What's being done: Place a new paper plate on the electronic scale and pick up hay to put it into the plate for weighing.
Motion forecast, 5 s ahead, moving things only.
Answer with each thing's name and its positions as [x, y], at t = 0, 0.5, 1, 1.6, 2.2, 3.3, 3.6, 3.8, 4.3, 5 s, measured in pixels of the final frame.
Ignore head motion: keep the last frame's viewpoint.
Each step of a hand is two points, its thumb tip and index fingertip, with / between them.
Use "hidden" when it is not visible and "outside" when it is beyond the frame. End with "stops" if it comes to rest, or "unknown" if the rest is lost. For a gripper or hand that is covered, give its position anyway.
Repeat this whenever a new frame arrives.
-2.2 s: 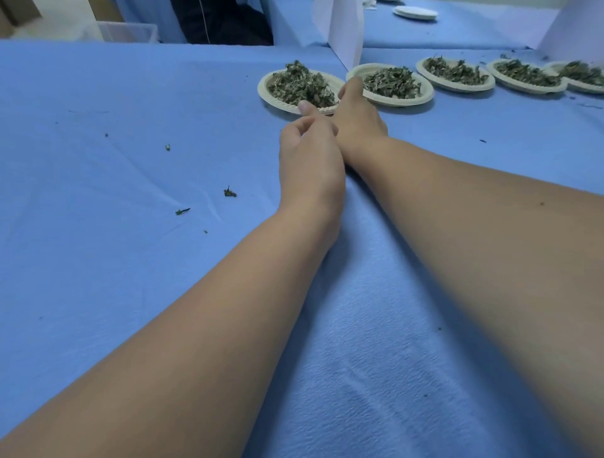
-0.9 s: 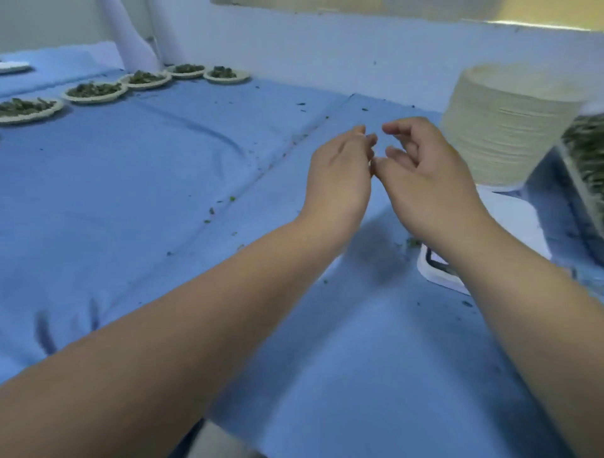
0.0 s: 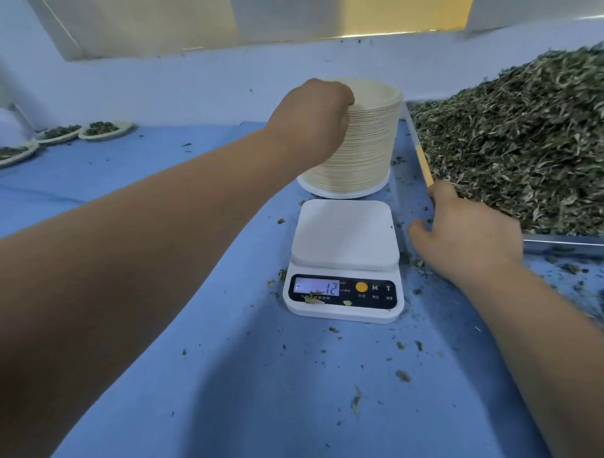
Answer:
beige paper plate: [363, 94] [361, 90] [364, 87] [376, 129] [347, 213] [342, 227] stops
left hand: [330, 104]/[330, 119] [324, 108]/[356, 92] [312, 97]/[332, 91] [305, 152]/[325, 139] [283, 223]/[307, 206] [259, 195]/[280, 201] [261, 197]/[283, 203] [268, 201]/[285, 203] [278, 206]/[286, 197] [272, 200]/[284, 198]
right hand: [423, 216]/[439, 196] [426, 220]/[438, 195] [427, 219]/[438, 197] [424, 189]/[471, 135] [396, 213]/[394, 196] [441, 226]/[432, 183] [438, 234]/[428, 187] [432, 234]/[427, 188] [412, 232]/[391, 173] [387, 281]/[368, 183]

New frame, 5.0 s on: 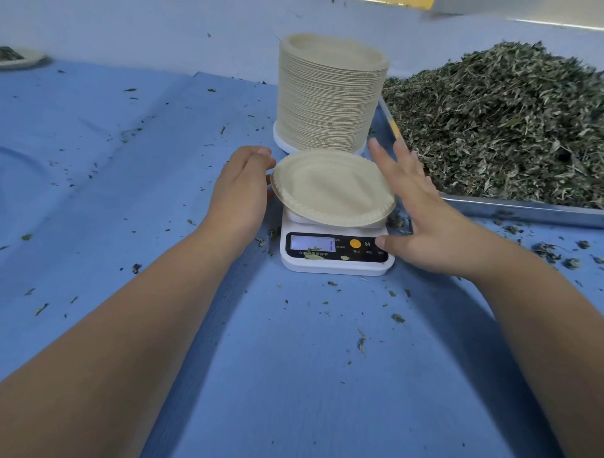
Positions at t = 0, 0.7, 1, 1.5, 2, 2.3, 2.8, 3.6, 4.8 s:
handful of dried green hay: hidden hidden hidden hidden hidden [428, 159] [437, 154] [447, 152] [327, 168]
right hand: [375, 239]/[372, 141] [417, 167]/[426, 158] [410, 145]/[428, 141] [425, 168]/[426, 177] [413, 173]/[408, 160] [426, 159]/[419, 155] [438, 157]/[426, 139] [434, 140]/[439, 157] [325, 99]/[331, 125]

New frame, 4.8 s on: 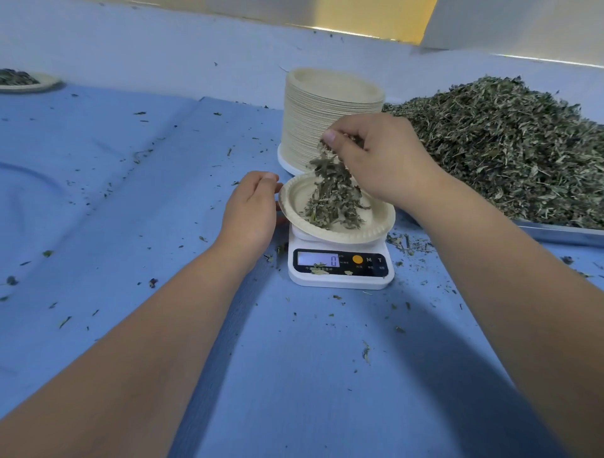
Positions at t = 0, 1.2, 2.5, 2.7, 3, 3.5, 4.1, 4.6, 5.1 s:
handful of dried green hay: [334, 192] [340, 205] stops
left hand: [266, 176]/[280, 177] [266, 177]/[282, 181] [281, 176]/[300, 172] [290, 178]/[308, 169] [314, 184]/[326, 166] [353, 194]/[352, 149] [294, 172]/[290, 142] [270, 171]/[268, 152] [275, 171]/[271, 152]
right hand: [330, 130]/[334, 151] [444, 163]/[437, 154] [351, 195]/[348, 194] [364, 185]/[359, 188] [420, 182]/[427, 200] [414, 187]/[438, 214] [442, 170]/[442, 190] [442, 167]/[437, 168] [378, 170]/[362, 163]

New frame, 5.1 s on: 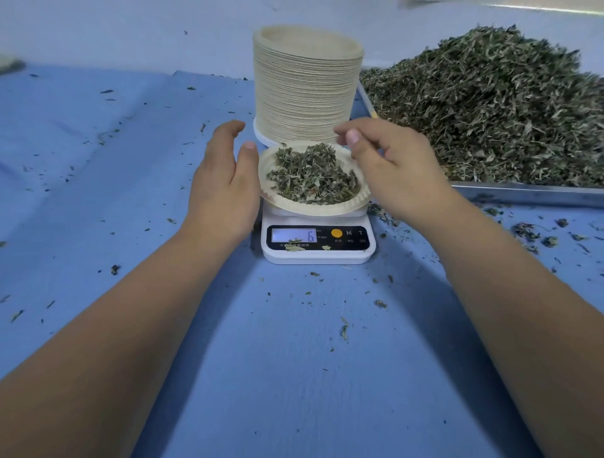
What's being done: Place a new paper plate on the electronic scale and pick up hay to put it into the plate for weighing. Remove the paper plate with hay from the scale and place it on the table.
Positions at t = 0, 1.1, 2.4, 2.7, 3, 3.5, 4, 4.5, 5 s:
beige paper plate: [315, 179] [315, 179] [315, 179] [315, 179] [315, 179] [312, 179] [189, 177] outside outside
handful of dried green hay: [312, 175] [312, 175] [312, 175] [312, 175] [312, 175] [310, 174] [186, 172] outside outside
left hand: [241, 141]/[238, 121] [241, 145]/[246, 132] [244, 146]/[250, 136] [247, 147]/[254, 138] [249, 149]/[256, 141] [249, 151]/[262, 161] [132, 160]/[143, 136] outside outside
right hand: [354, 133]/[337, 127] [433, 126]/[432, 148] [385, 143]/[376, 147] [390, 148]/[383, 151] [371, 141]/[360, 148] [364, 142]/[369, 172] [232, 166]/[247, 185] outside/[1, 214] outside

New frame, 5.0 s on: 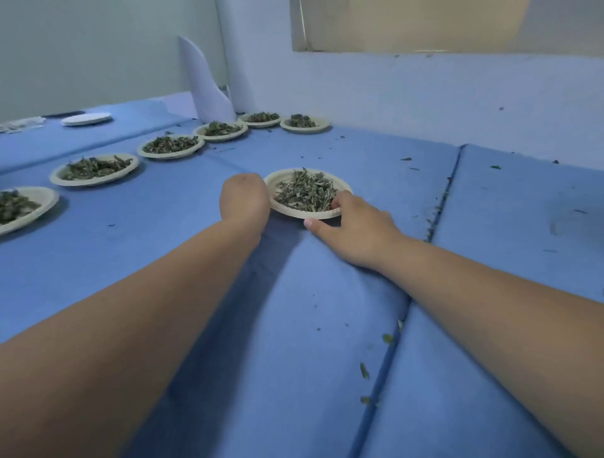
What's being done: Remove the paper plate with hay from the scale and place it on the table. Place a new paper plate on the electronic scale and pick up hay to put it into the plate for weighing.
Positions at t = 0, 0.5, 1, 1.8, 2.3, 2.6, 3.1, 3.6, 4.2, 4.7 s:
beige paper plate: [307, 195] [269, 150] [267, 139] stops
handful of dried green hay: [306, 191] [267, 147] [263, 138] stops
left hand: [251, 194]/[263, 196] [258, 185]/[257, 193] [265, 187]/[259, 176] [261, 194]/[256, 192] [265, 192]/[263, 190] [295, 210]/[286, 203] [406, 248]/[392, 228] outside outside outside
right hand: [306, 216]/[331, 205] [269, 160]/[288, 149] [263, 150]/[282, 134] [276, 151]/[293, 139] [296, 172]/[311, 161] [318, 200]/[331, 183] [438, 253]/[425, 211] outside outside outside

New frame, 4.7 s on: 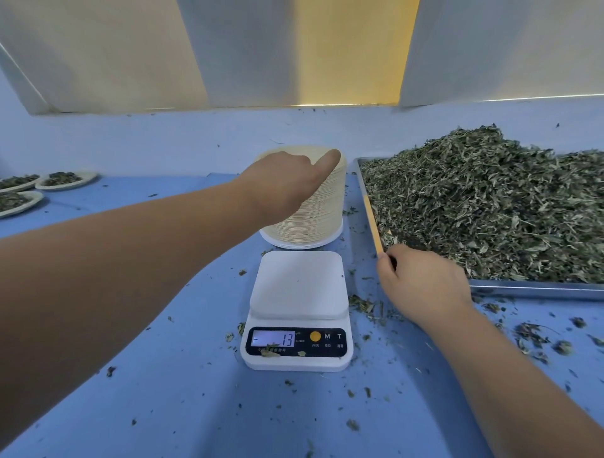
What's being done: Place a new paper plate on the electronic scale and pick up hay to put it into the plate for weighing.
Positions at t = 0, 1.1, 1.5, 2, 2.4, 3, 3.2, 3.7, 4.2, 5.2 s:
beige paper plate: [304, 159] [351, 238] [313, 260] [303, 274] [297, 278] stops
left hand: [288, 180]/[327, 152] [284, 241]/[297, 233] [266, 261]/[270, 236] [257, 275]/[264, 238] [225, 269]/[235, 243] [226, 250]/[244, 245] [229, 250]/[248, 248] [227, 250]/[248, 249] [224, 252]/[240, 250] [227, 255]/[244, 252]
right hand: [384, 248]/[397, 271] [378, 249]/[409, 201] [358, 267]/[348, 238] [364, 271]/[346, 259] [369, 270]/[363, 253] [372, 262]/[404, 291] [373, 262]/[404, 288] [376, 253]/[403, 286] [371, 236]/[392, 244] [392, 228]/[422, 246]

